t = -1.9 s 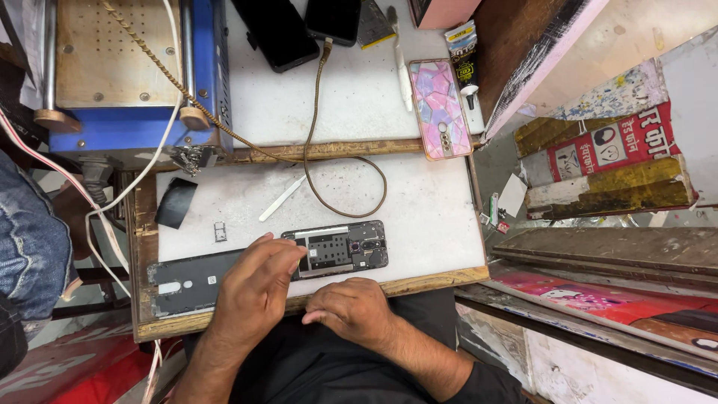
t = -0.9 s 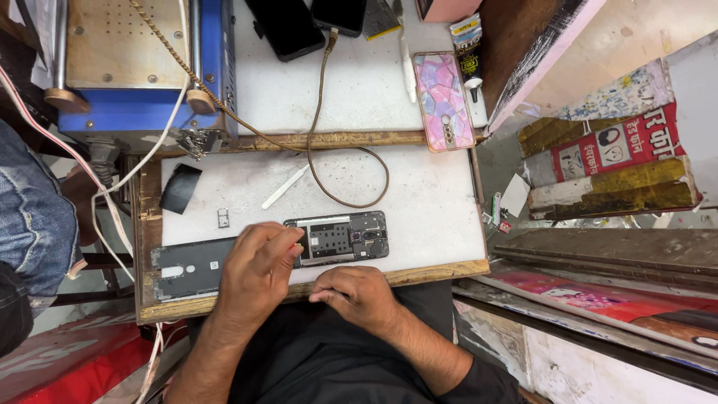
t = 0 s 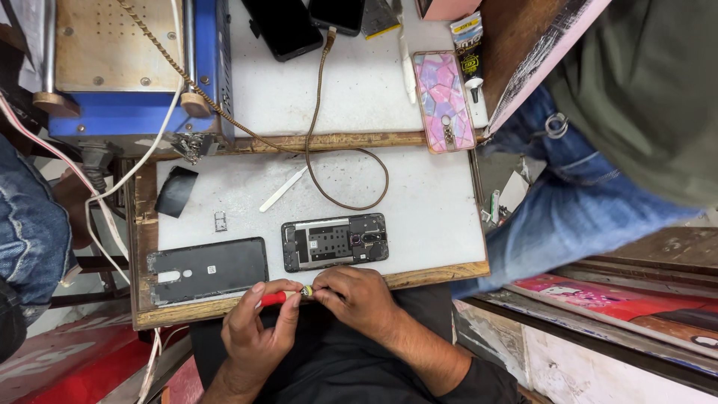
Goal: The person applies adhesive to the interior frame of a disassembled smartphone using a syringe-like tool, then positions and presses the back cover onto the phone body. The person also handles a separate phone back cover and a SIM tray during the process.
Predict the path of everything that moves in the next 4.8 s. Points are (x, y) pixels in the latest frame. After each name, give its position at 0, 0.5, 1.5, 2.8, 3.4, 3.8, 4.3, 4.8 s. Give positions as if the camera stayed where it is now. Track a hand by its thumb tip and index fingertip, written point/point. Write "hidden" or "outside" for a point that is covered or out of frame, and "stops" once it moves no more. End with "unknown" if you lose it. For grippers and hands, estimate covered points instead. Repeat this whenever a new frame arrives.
red precision screwdriver: (283, 296) (298, 297) (398, 234) (409, 231) (410, 231) (410, 231) (413, 232) (417, 236)
left hand: (296, 295)/(262, 283) (307, 297)/(280, 294) (414, 244)/(403, 213) (420, 242)/(415, 219) (421, 242)/(416, 220) (421, 240)/(415, 218) (421, 240)/(419, 219) (417, 239)/(450, 231)
right hand: (315, 294)/(318, 284) (317, 291)/(318, 282) (461, 221)/(458, 213) stops

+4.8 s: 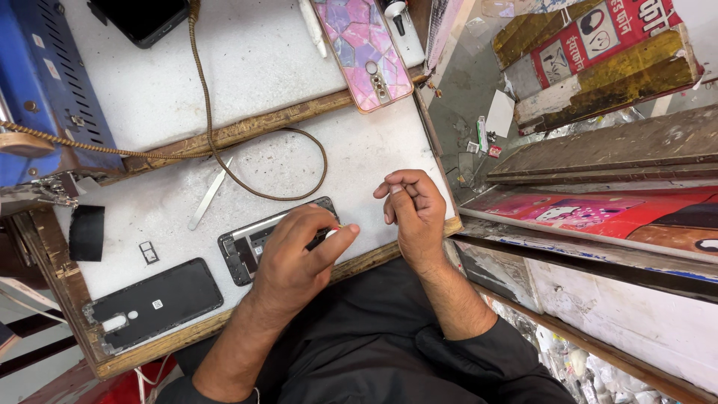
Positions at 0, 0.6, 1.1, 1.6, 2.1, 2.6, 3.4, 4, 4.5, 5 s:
red precision screwdriver: (329, 233) hidden hidden hidden hidden hidden (346, 169) (335, 175) stops
blue-purple phone back cover: (154, 305) (154, 305) (154, 305) (154, 305) (154, 305) (154, 305) (154, 305) (160, 325) (61, 285) (93, 301)
left hand: (337, 233)/(358, 221) (340, 252)/(365, 228) (345, 244)/(353, 219) (333, 237)/(348, 217) (329, 238)/(351, 213) (323, 247)/(345, 222) (229, 321)/(206, 305) (138, 342)/(106, 314) (16, 342)/(9, 322) (175, 297)/(137, 272)
right hand: (395, 186)/(388, 180) (393, 188)/(388, 181) (383, 192)/(377, 184) (378, 194)/(372, 187) (375, 195)/(369, 189) (360, 212)/(352, 205) (357, 191)/(358, 169) (360, 197)/(356, 176) (360, 193)/(355, 178) (360, 197)/(354, 182)

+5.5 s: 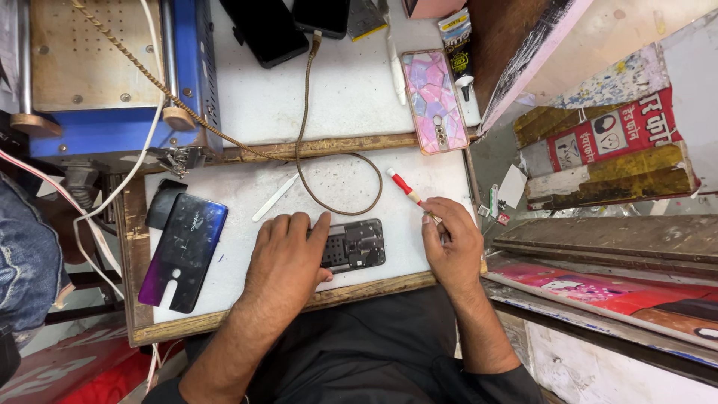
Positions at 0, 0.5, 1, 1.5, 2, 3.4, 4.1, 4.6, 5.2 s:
opened smartphone body: (335, 248) (339, 226) (345, 240) (348, 239) (352, 240) stops
left hand: (329, 280)/(325, 216) (328, 243)/(318, 234) (312, 239)/(325, 253) (325, 249)/(330, 250) (326, 258)/(334, 248) (328, 266)/(327, 257) (331, 256)/(331, 264) (327, 267)/(327, 267) (324, 273)/(326, 260)
right hand: (427, 218)/(426, 204) (387, 230)/(389, 196) (348, 232)/(325, 220) (352, 233)/(332, 220) (353, 232)/(336, 219) (357, 227)/(345, 214) (358, 225)/(347, 212) (355, 230)/(343, 216) (358, 230)/(343, 217)

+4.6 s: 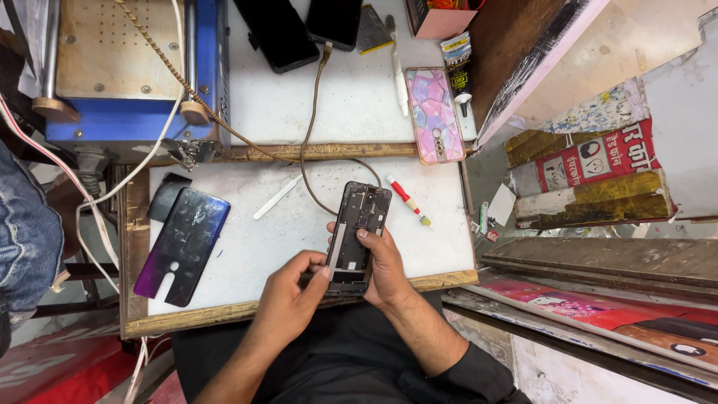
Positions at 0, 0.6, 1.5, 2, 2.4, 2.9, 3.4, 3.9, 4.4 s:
opened smartphone body: (357, 239) (358, 241) (354, 243) (354, 240) (359, 238) (361, 236) (362, 234) (343, 253) (336, 260)
left hand: (329, 269)/(329, 270) (326, 276)/(328, 263) (326, 245)/(322, 256) (317, 263)/(326, 270) (323, 281)/(336, 263) (330, 260)/(339, 269) (321, 282)/(321, 286) (314, 263)/(308, 224) (309, 208)/(314, 204)
right hand: (358, 235)/(346, 221) (361, 235)/(347, 222) (357, 236)/(343, 221) (358, 231)/(343, 216) (361, 229)/(347, 214) (365, 229)/(354, 211) (367, 226)/(357, 210) (347, 243)/(338, 219) (335, 256)/(334, 219)

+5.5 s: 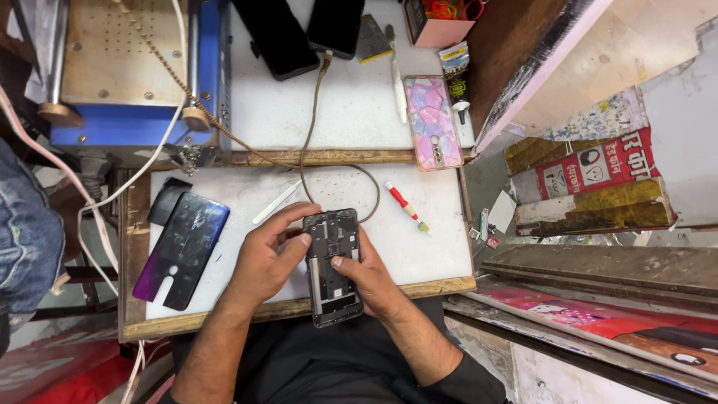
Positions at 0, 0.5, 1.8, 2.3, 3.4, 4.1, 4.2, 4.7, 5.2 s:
left hand: (305, 239)/(314, 214) (306, 243)/(316, 217) (302, 226)/(311, 214) (279, 209)/(291, 209) (297, 226)/(296, 216) (284, 220)/(276, 221) (285, 225)/(278, 217) (285, 225)/(280, 224) (282, 231)/(275, 229)

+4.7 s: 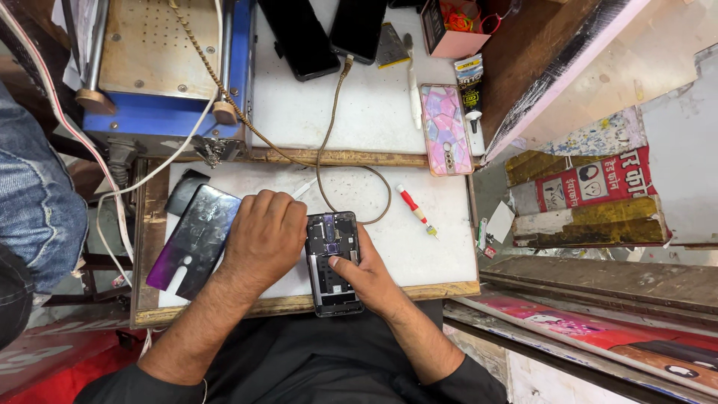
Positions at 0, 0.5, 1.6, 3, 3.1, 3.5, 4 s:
opened smartphone body: (334, 264) (334, 264) (341, 260) (289, 255) stops
left hand: (300, 219)/(296, 218) (298, 225)/(292, 223) (294, 280)/(285, 284) (304, 272)/(298, 254) stops
right hand: (334, 261)/(337, 224) (335, 261)/(336, 225) (342, 254)/(343, 218) (357, 255)/(340, 243) stops

